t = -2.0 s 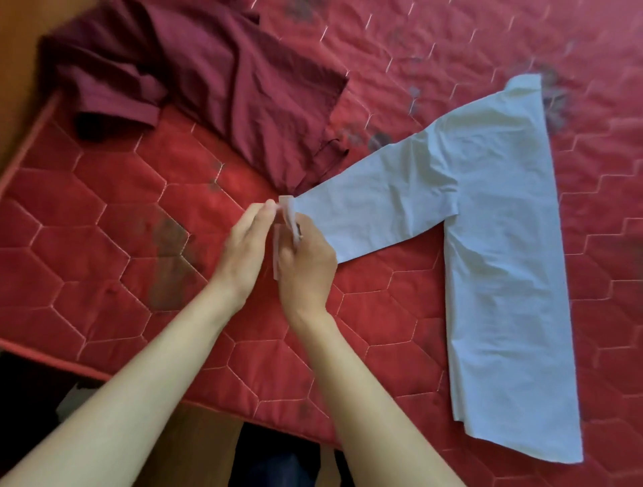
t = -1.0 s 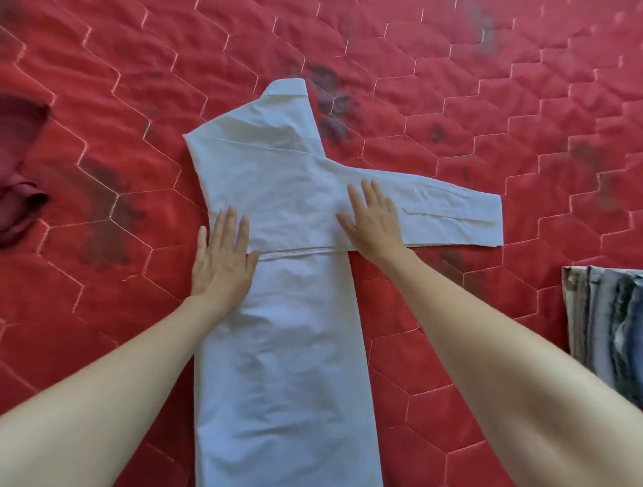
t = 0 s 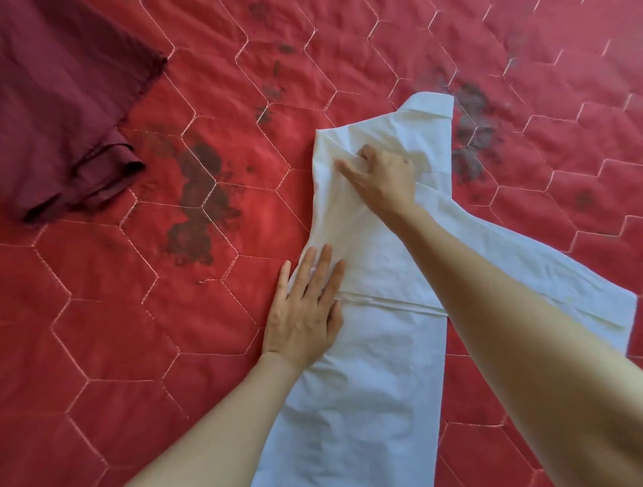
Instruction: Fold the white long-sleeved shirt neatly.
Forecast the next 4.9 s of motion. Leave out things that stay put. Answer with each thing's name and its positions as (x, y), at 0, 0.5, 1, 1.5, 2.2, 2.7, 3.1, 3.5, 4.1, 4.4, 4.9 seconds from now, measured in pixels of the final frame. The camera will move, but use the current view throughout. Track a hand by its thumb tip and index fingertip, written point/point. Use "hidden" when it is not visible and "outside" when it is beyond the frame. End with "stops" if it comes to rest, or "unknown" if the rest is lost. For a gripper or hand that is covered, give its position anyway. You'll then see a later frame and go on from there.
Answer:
white long-sleeved shirt: (377, 296) (373, 295) (367, 302) (365, 305) (358, 295) (365, 299) (366, 301) (376, 306) (363, 313) (395, 365) (368, 359)
left hand: (333, 297)/(336, 257) (338, 298)/(328, 251) (339, 296)/(332, 255) (338, 296)/(333, 255) (356, 197)/(350, 157) (347, 274)/(350, 237) (347, 273)/(352, 235) (390, 275)/(389, 238) (434, 284)/(437, 267) (448, 260)/(451, 310) (308, 389)/(319, 359)
right hand: (341, 158)/(360, 169) (400, 167)/(413, 180) (454, 242)/(484, 214) (482, 324)/(477, 320) (403, 262)/(418, 230) (403, 259)/(419, 228) (416, 241)/(432, 213) (558, 316)/(584, 299) (627, 318)/(637, 320) (449, 389)/(461, 380) (417, 378)/(439, 354)

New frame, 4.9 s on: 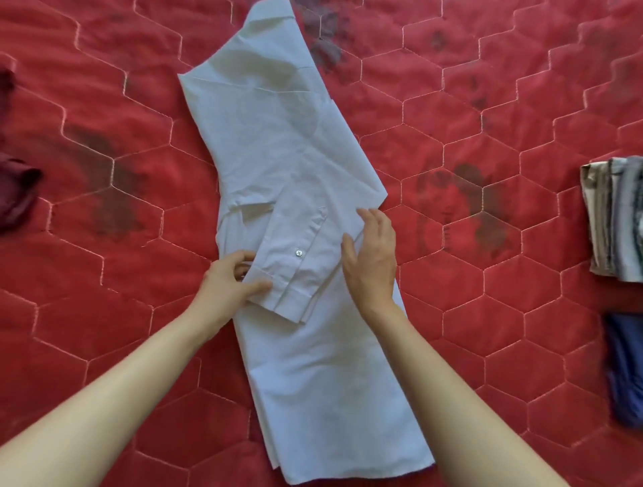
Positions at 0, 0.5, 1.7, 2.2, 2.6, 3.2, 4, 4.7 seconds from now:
left hand: (270, 286)/(268, 261) (246, 279)/(243, 266) (270, 253)/(264, 222) (282, 258)/(273, 221) (281, 257)/(272, 220) (282, 259)/(273, 220) (277, 271)/(275, 235) (284, 422)/(285, 379)
right hand: (350, 236)/(360, 210) (362, 203)/(381, 177) (344, 178)/(352, 150) (306, 132)/(310, 102) (354, 257)/(363, 229) (353, 197)/(351, 190) (329, 206)/(338, 176) (383, 408)/(386, 371)

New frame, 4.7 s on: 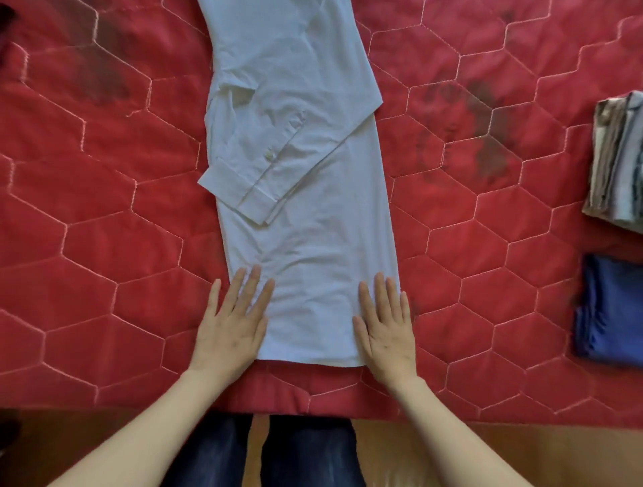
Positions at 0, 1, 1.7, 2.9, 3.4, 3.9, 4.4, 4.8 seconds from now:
white long-sleeved shirt: (296, 151) (304, 194) (345, 331) (273, 147) (269, 110) (264, 113) (266, 123) (268, 128)
left hand: (263, 313)/(267, 276) (245, 323)/(266, 317) outside/(253, 477) (193, 95)/(187, 93) (174, 36)/(167, 27) (270, 199)/(264, 162) (231, 205)/(211, 172) (241, 115)/(230, 77)
right hand: (359, 314)/(367, 282) (385, 316)/(361, 311) (489, 432)/(482, 425) (319, 57)/(326, 57) (332, 5)/(331, 8) (274, 175)/(266, 148) (359, 181)/(375, 151) (271, 109)/(267, 78)

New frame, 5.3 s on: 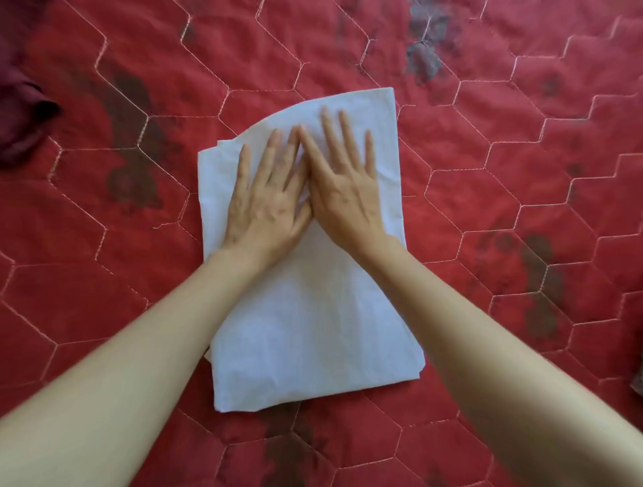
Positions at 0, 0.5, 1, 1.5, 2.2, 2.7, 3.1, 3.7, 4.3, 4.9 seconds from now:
white long-sleeved shirt: (306, 256) (308, 255) (310, 255) (311, 262) (312, 319) outside outside (301, 388) (299, 370) (297, 372)
left hand: (307, 194)/(301, 148) (241, 176)/(224, 128) (238, 341)/(229, 299) (256, 395)/(276, 352) (205, 415)/(238, 401) outside (157, 463)/(179, 454) (220, 337)/(228, 306) (203, 312)/(205, 289) (195, 309)/(202, 307)
right hand: (319, 171)/(309, 130) (390, 178)/(407, 144) (389, 334)/(397, 297) (383, 376)/(357, 345) (418, 391)/(409, 386) outside (414, 438)/(424, 429) (369, 317)/(370, 286) (394, 337)/(412, 306) (395, 296)/(385, 289)

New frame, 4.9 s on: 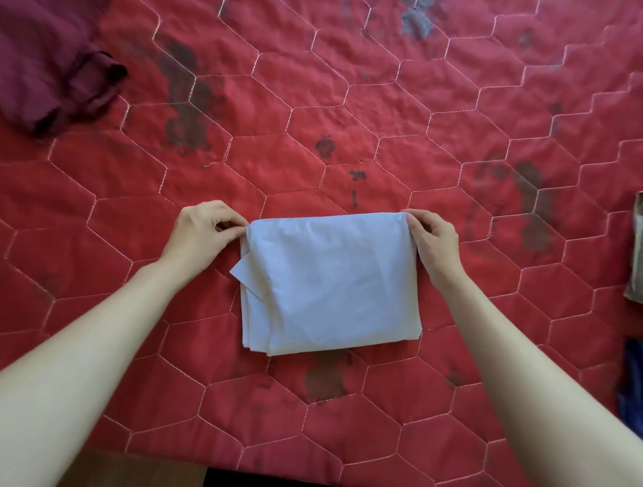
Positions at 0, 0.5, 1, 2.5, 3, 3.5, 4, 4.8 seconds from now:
white long-sleeved shirt: (330, 283) (324, 279) (322, 278) (318, 279) (346, 299) (518, 327) outside (623, 392)
left hand: (242, 231)/(248, 228) (233, 217)/(238, 212) (313, 228)/(318, 202) (277, 263)/(246, 220) (315, 276)/(306, 240) (555, 315)/(550, 276) outside outside
right hand: (408, 217)/(399, 213) (407, 218)/(400, 220) (355, 221)/(356, 196) (369, 283)/(398, 250) (408, 311)/(439, 285) (636, 362)/outside outside outside

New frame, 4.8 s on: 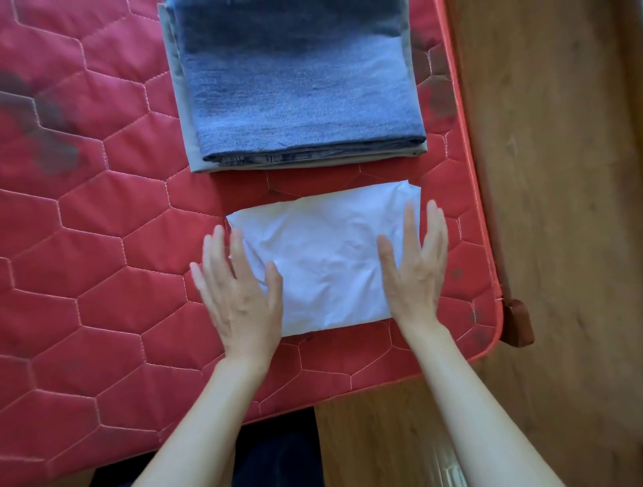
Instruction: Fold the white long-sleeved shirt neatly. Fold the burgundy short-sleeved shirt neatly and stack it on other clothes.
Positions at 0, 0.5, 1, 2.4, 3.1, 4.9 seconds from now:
left hand: (260, 263)/(230, 232) (291, 251)/(272, 220) (54, 245)/(69, 222) unknown
right hand: (384, 234)/(412, 200) (371, 239)/(382, 210) (238, 146)/(254, 143) unknown

